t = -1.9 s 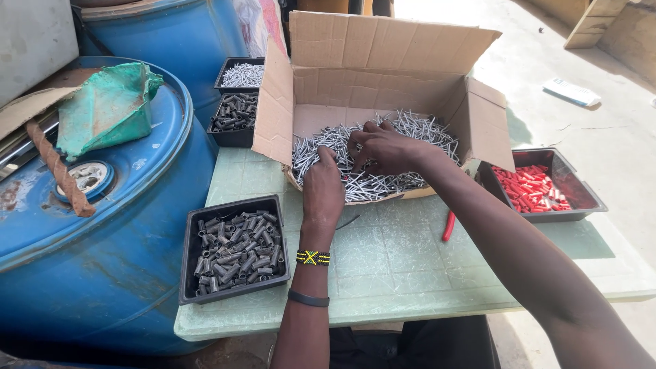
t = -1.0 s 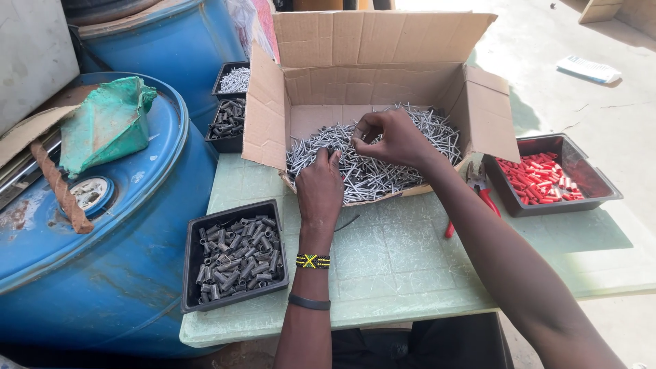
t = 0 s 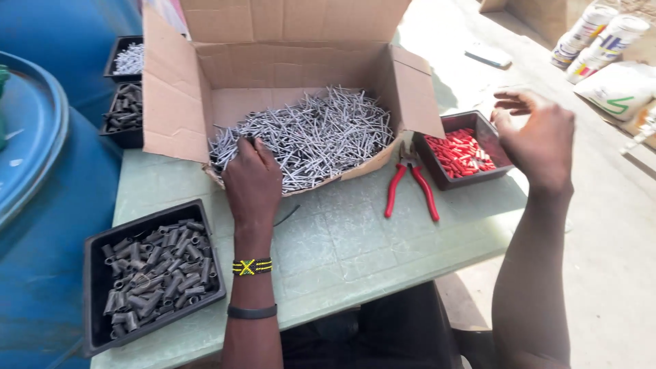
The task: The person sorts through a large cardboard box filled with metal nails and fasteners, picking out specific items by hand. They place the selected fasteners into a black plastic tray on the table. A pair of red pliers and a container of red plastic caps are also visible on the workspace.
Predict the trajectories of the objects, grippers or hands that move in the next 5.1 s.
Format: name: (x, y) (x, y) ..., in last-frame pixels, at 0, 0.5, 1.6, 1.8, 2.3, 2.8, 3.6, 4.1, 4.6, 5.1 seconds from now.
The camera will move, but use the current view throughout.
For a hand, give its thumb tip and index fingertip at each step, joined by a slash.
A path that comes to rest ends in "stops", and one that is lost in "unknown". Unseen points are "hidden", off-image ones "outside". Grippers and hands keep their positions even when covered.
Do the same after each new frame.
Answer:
left hand: (258, 142)/(260, 153) (268, 144)/(261, 140) (265, 163)/(266, 151) (273, 152)/(276, 142) (296, 145)/(299, 137) (283, 149)/(286, 147) (285, 154)/(291, 143) (285, 159)/(293, 143) (281, 153)/(289, 156) (281, 155)/(290, 156)
right hand: (497, 114)/(493, 99) (266, 139)/(257, 121) (290, 145)/(281, 127) (297, 141)/(291, 116) (306, 138)/(310, 127) (309, 123)/(304, 107) (315, 143)/(302, 137) (307, 130)/(308, 131) (301, 125)/(301, 124) (316, 133)/(301, 145)

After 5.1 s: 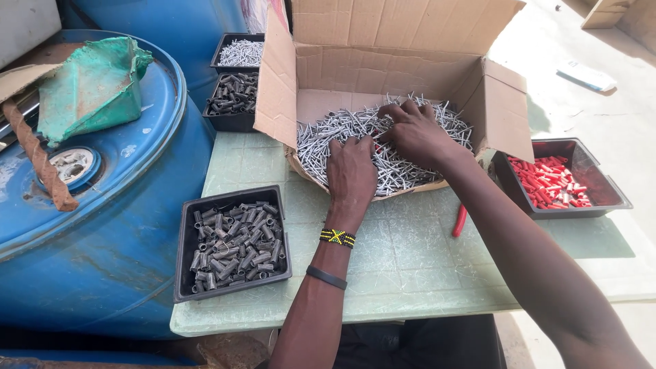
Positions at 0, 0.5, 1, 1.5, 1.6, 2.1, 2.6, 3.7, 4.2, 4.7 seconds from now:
right hand: (399, 139)/(381, 149) (396, 147)/(379, 153) (393, 148)/(385, 154) (383, 143)/(385, 135) (388, 132)/(388, 113) (560, 106)/(553, 117) (474, 140)/(464, 141) (386, 126)/(380, 111) (400, 105)/(384, 110) (383, 138)/(378, 144)

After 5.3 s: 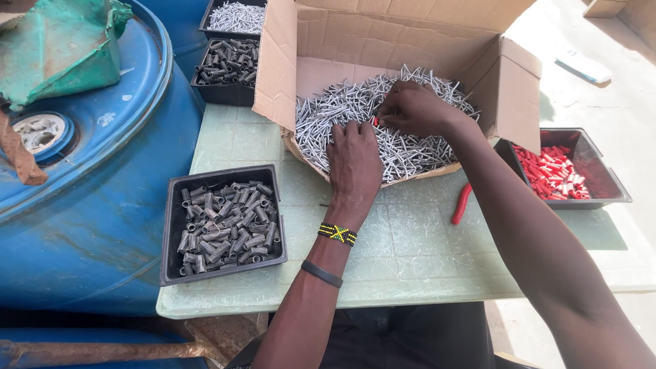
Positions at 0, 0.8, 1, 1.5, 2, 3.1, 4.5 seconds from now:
small red plastic cap: (375, 121) (375, 121) (375, 121) (375, 121) (380, 130) (402, 92) hidden
right hand: (380, 121)/(381, 117) (385, 113)/(377, 111) (386, 120)/(375, 119) (383, 123)/(382, 122) (385, 126)/(381, 128) (405, 92)/(401, 84) (388, 119)/(377, 111)

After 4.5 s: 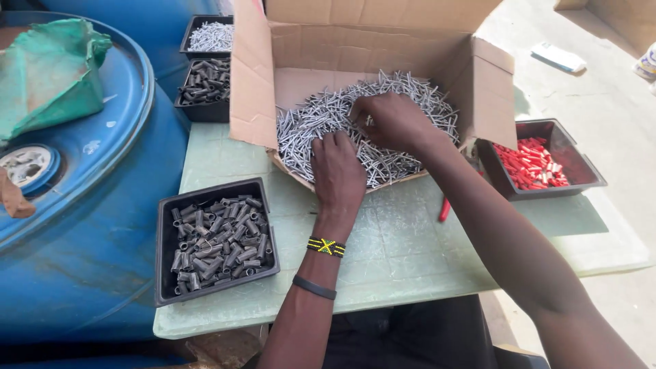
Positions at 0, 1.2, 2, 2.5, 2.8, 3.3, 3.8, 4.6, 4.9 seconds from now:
small red plastic cap: hidden hidden hidden (365, 146) (365, 146) hidden hidden (387, 124) (576, 114)
left hand: (349, 153)/(350, 151) (349, 155)/(357, 148) (351, 153)/(355, 148) (357, 146)/(353, 148) (358, 157)/(355, 156) (353, 157)/(351, 155) (356, 157)/(351, 153) (355, 162)/(357, 145) (349, 159)/(351, 137)
right hand: (367, 127)/(356, 119) (371, 134)/(368, 133) (453, 60)/(441, 78) (538, 128)/(528, 113) (374, 135)/(369, 138) (363, 149)/(363, 143) (365, 149)/(365, 146) (391, 123)/(394, 122) (585, 120)/(590, 108)

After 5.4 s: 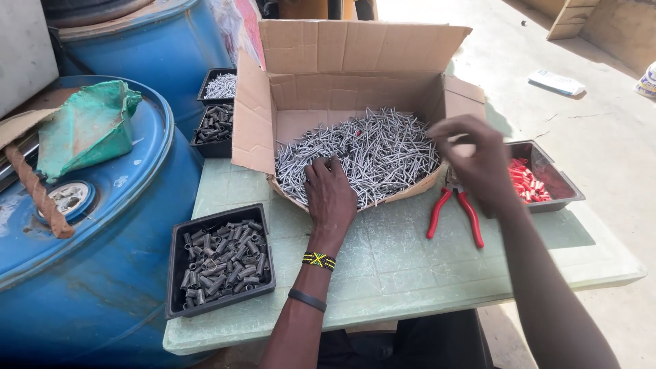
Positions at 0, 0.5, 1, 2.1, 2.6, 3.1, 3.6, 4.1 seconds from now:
left hand: (338, 181)/(333, 161) (334, 180)/(330, 164) (338, 168)/(336, 158) (232, 235)/(232, 202) (334, 162)/(338, 157) (330, 163)/(330, 165) stops
right hand: (432, 142)/(428, 131) (346, 159)/(344, 155) (344, 165)/(342, 156) (359, 157)/(348, 157) (355, 161)/(351, 160) (348, 158)/(351, 158) (353, 165)/(348, 161) (343, 158)/(344, 147)

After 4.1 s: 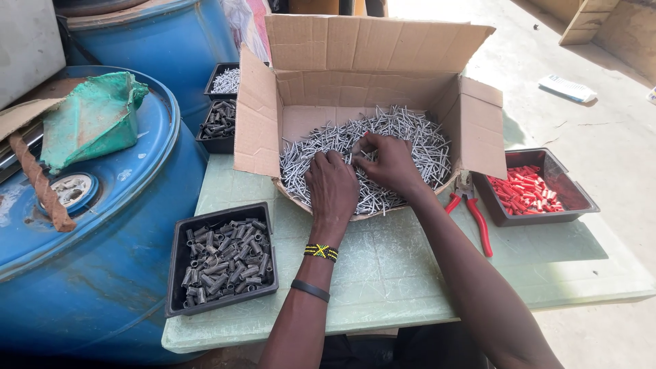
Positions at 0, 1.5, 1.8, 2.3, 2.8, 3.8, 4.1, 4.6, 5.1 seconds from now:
small dark fastener: hidden (380, 124) (539, 139) (495, 124) hidden hidden hidden hidden hidden
left hand: (341, 165)/(339, 163) (349, 168)/(353, 147) (349, 173)/(348, 142) (333, 180)/(344, 143) (346, 169)/(341, 150) (337, 178)/(329, 137) (341, 178)/(346, 147) (351, 166)/(350, 174) (348, 164)/(349, 174)
right hand: (352, 160)/(353, 148) (378, 132)/(379, 115) (539, 147)/(539, 137) (502, 130)/(510, 117) (290, 189)/(286, 187) (352, 171)/(353, 166) (356, 154)/(355, 149) (361, 178)/(357, 171) (388, 115)/(386, 116)

